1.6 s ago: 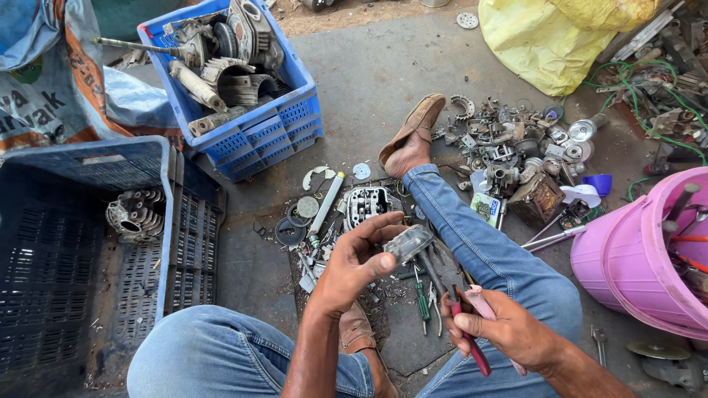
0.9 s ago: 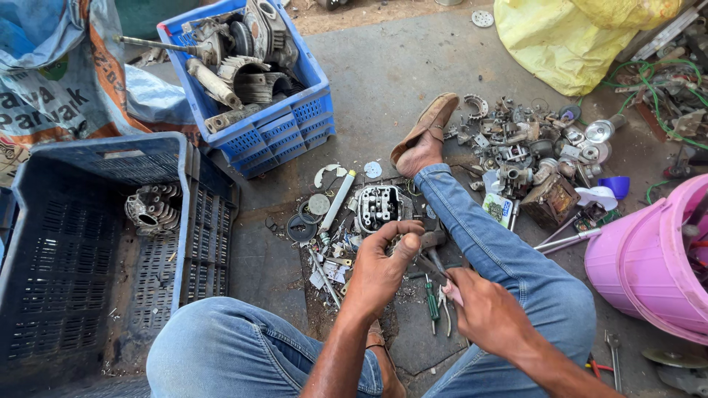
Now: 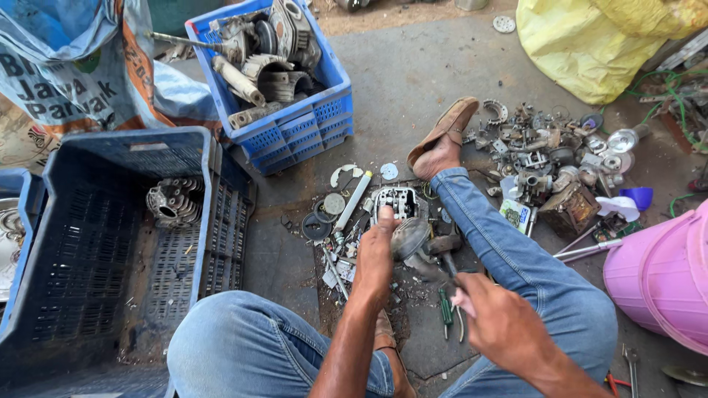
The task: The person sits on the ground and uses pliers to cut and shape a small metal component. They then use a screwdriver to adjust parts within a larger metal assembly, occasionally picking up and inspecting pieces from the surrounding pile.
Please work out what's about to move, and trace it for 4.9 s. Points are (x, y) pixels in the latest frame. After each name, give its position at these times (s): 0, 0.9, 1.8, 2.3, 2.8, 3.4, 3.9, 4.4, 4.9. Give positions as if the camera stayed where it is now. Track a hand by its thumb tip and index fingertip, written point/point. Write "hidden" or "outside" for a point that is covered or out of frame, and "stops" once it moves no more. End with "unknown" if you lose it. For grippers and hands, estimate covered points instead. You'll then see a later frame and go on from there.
pliers with red and pink handles: (448, 287) (468, 285) (453, 273) (437, 294) (436, 306) (454, 289) (441, 325) (429, 293) (440, 294)
round finned metal cover: (409, 238) (411, 230) (379, 226) (392, 220) (404, 221) (399, 210) (406, 219) (414, 223) (427, 226)
left hand: (383, 213)/(405, 226) (359, 213)/(381, 207) (356, 204)/(385, 202) (348, 201)/(397, 199) (365, 202)/(416, 191) (358, 204)/(404, 180) (364, 209)/(412, 187) (378, 218)/(422, 192) (409, 233)/(436, 204)
right hand: (460, 302)/(460, 280) (465, 301)/(456, 295) (456, 285)/(460, 283) (430, 307)/(431, 300) (442, 321)/(446, 313) (451, 299)/(444, 296) (437, 336)/(422, 325) (433, 330)/(422, 313) (438, 321)/(434, 309)

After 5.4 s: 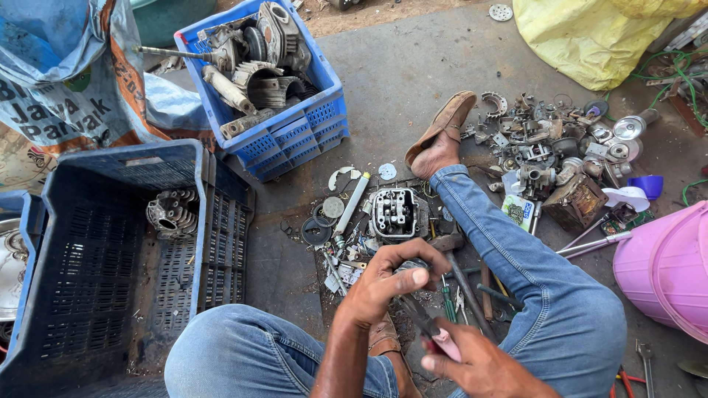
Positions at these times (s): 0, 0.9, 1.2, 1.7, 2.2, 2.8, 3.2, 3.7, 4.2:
pliers with red and pink handles: (431, 329) (428, 330) (439, 337) (448, 320) (436, 303) (426, 316) stops
round finned metal cover: (412, 271) (392, 260) (395, 237) (403, 231) (414, 225) (417, 231) (427, 252) (436, 230) (448, 219)
left hand: (421, 281)/(442, 270) (350, 239)/(387, 237) (370, 232)/(384, 216) (374, 219)/(402, 221) (389, 224)/(400, 215) (389, 224)/(405, 212) (425, 248)/(424, 236) (373, 229)/(360, 205) (310, 218)/(310, 205)
right hand: (427, 362)/(426, 344) (429, 367)/(413, 333) (439, 366)/(419, 340) (452, 345)/(428, 320) (425, 304)/(418, 306) (411, 312)/(424, 304) (450, 250)/(436, 244) (446, 237)/(444, 246) (462, 210)/(456, 218)

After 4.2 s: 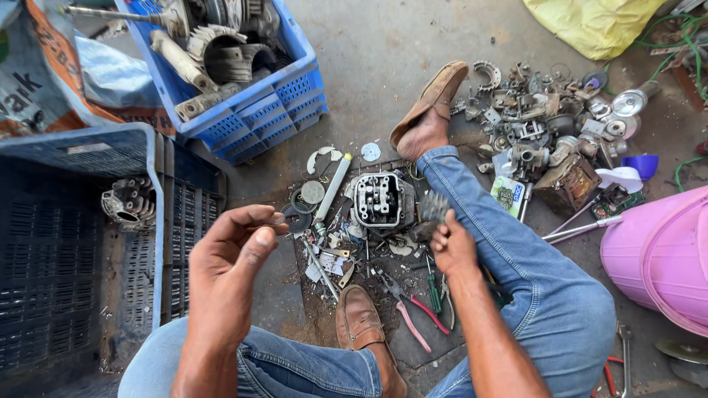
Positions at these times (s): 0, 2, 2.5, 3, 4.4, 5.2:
round finned metal cover: (433, 210) outside outside hidden hidden hidden
right hand: (448, 201)/(441, 209) outside outside outside (428, 253)/(429, 242) (427, 263)/(428, 246)

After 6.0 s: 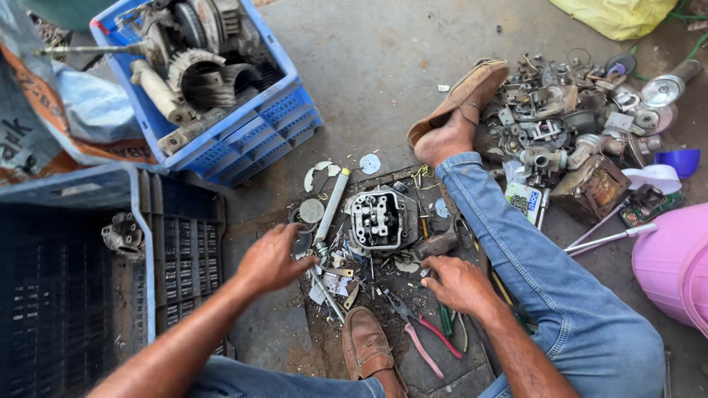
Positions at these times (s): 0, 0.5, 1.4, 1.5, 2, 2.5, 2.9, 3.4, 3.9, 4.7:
engine cylinder head: (379, 219) (379, 219) (399, 225) (393, 223) (382, 222) (391, 220) (380, 222) stops
T-wrench with blue handle: (592, 248) (592, 248) (592, 248) (592, 248) (592, 248) (592, 248) (592, 248) (592, 248) (578, 270) (621, 287)
left hand: (320, 263)/(300, 226) (425, 233)/(342, 215) (425, 246)/(374, 208) (416, 240)/(363, 208) (390, 228)/(348, 205) (396, 235)/(349, 215) (392, 241)/(353, 221) stops
right hand: (424, 282)/(426, 264) (428, 279)/(430, 262) (450, 252)/(458, 236) (449, 251)/(458, 234) (440, 253)/(450, 234) (436, 260)/(440, 242) (628, 304)/(623, 281) (595, 273)/(597, 273) (597, 232)/(597, 244) (611, 238)/(605, 239)

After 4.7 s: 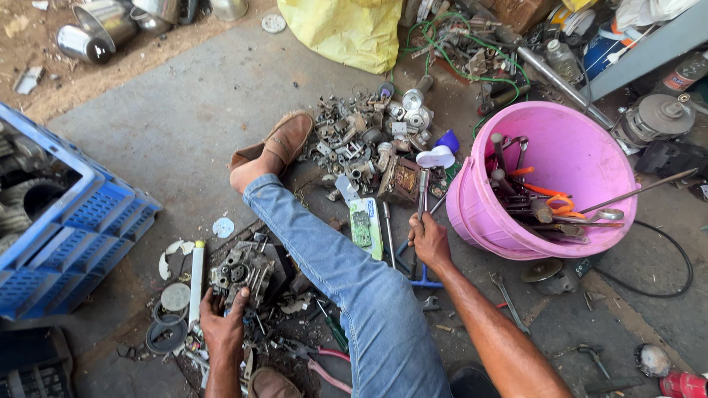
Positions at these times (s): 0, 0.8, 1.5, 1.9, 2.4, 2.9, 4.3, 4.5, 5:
engine cylinder head: (243, 274) (243, 274) (243, 276) (243, 276) (243, 275) (242, 276) (211, 284) (205, 289) (204, 291)
T-wrench with dark metal handle: (420, 216) (421, 214) (417, 232) (417, 232) (418, 228) (427, 225) (198, 292) (189, 293) (125, 322)
T-wrench with blue handle: (425, 243) (434, 247) (438, 252) (458, 240) (448, 240) stops
left hand: (250, 286)/(208, 285) (250, 285)/(207, 286) (248, 286)/(209, 285) (248, 287)/(208, 286) (248, 285)/(207, 285) (249, 285)/(206, 286) (235, 286)/(181, 273) (231, 288)/(176, 275) (229, 291)/(176, 277)
right hand: (407, 210)/(407, 213) (412, 206)/(407, 208) (449, 294)/(436, 279) (477, 280)/(467, 266) (417, 265)/(430, 264) (450, 264)/(455, 253) (264, 277)/(273, 258) (257, 273)/(266, 256) (213, 284)/(208, 274)

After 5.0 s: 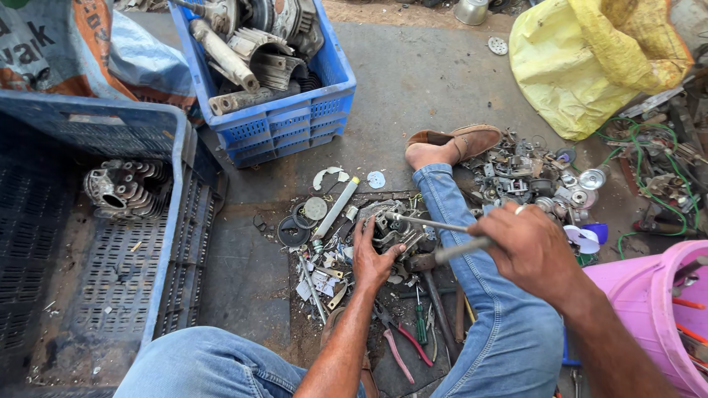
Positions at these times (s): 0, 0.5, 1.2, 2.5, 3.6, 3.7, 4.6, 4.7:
engine cylinder head: (391, 229) (402, 234) (402, 234) (406, 235) (406, 232) (407, 232) (399, 228) (397, 227)
T-wrench with dark metal handle: (434, 224) (492, 228) (593, 324) (566, 292) (566, 292) (566, 292) hidden hidden
T-wrench with blue handle: (566, 348) (566, 348) (566, 348) (586, 322) (627, 344) (626, 312) (477, 248) (475, 244)
left hand: (413, 243)/(372, 204) (414, 245)/(379, 209) (406, 253)/(375, 218) (414, 251)/(380, 216) (419, 248)/(383, 210) (419, 246)/(384, 207) (424, 241)/(379, 201) (423, 241)/(378, 203)
right hand: (477, 237)/(478, 227) (542, 262)/(537, 256) (562, 392)/(563, 361) (590, 357)/(601, 352) (675, 384)/(687, 369) (677, 368)/(690, 349) (512, 266)/(522, 258) (507, 260)/(520, 254)

